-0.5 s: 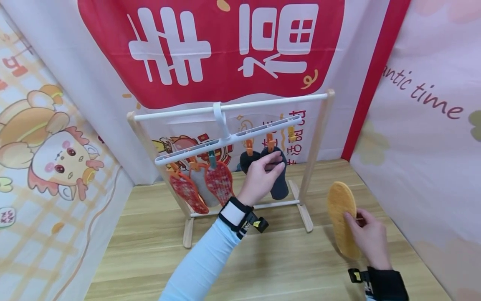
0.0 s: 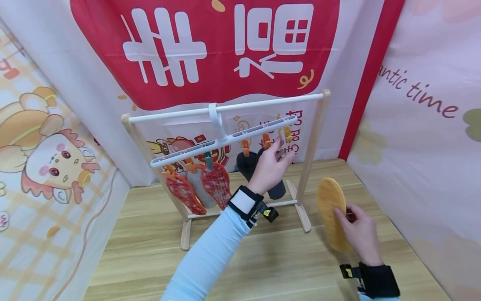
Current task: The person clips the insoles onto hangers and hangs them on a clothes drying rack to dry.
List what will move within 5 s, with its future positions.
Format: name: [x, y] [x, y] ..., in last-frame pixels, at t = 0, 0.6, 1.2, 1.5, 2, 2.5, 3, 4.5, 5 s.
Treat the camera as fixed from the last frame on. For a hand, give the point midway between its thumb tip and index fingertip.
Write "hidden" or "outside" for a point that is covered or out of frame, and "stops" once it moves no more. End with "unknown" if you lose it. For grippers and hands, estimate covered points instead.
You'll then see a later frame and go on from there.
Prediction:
yellow insole: [333, 214] [324, 208] [323, 207] [320, 207] [324, 208] [322, 210] [316, 210] [313, 209] [312, 207]
white clip hanger: [224, 141] [223, 142] [222, 142] [223, 145] [235, 143] stops
left hand: [284, 142] [281, 120] [282, 129] [288, 135] [300, 145] [300, 154] [298, 158] stops
right hand: [333, 207] [325, 204] [323, 202] [321, 201] [324, 202] [322, 203] [317, 204] [315, 202] [314, 200]

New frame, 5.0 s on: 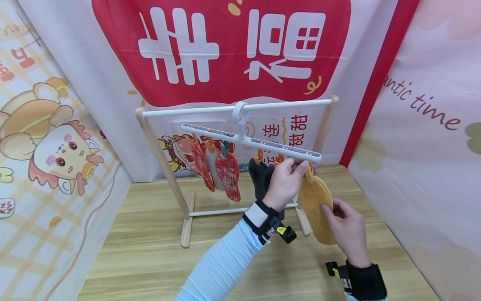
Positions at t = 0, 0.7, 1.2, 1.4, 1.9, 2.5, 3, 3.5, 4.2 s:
yellow insole: [317, 209] [317, 208] [314, 205] [313, 203] [311, 199] [308, 196] [306, 193] [305, 187] [307, 183]
left hand: [306, 160] [306, 162] [307, 161] [307, 162] [306, 162] [304, 162] [300, 162] [288, 164] [234, 190]
right hand: [319, 202] [319, 201] [316, 198] [316, 197] [312, 193] [308, 190] [306, 188] [305, 183] [305, 182]

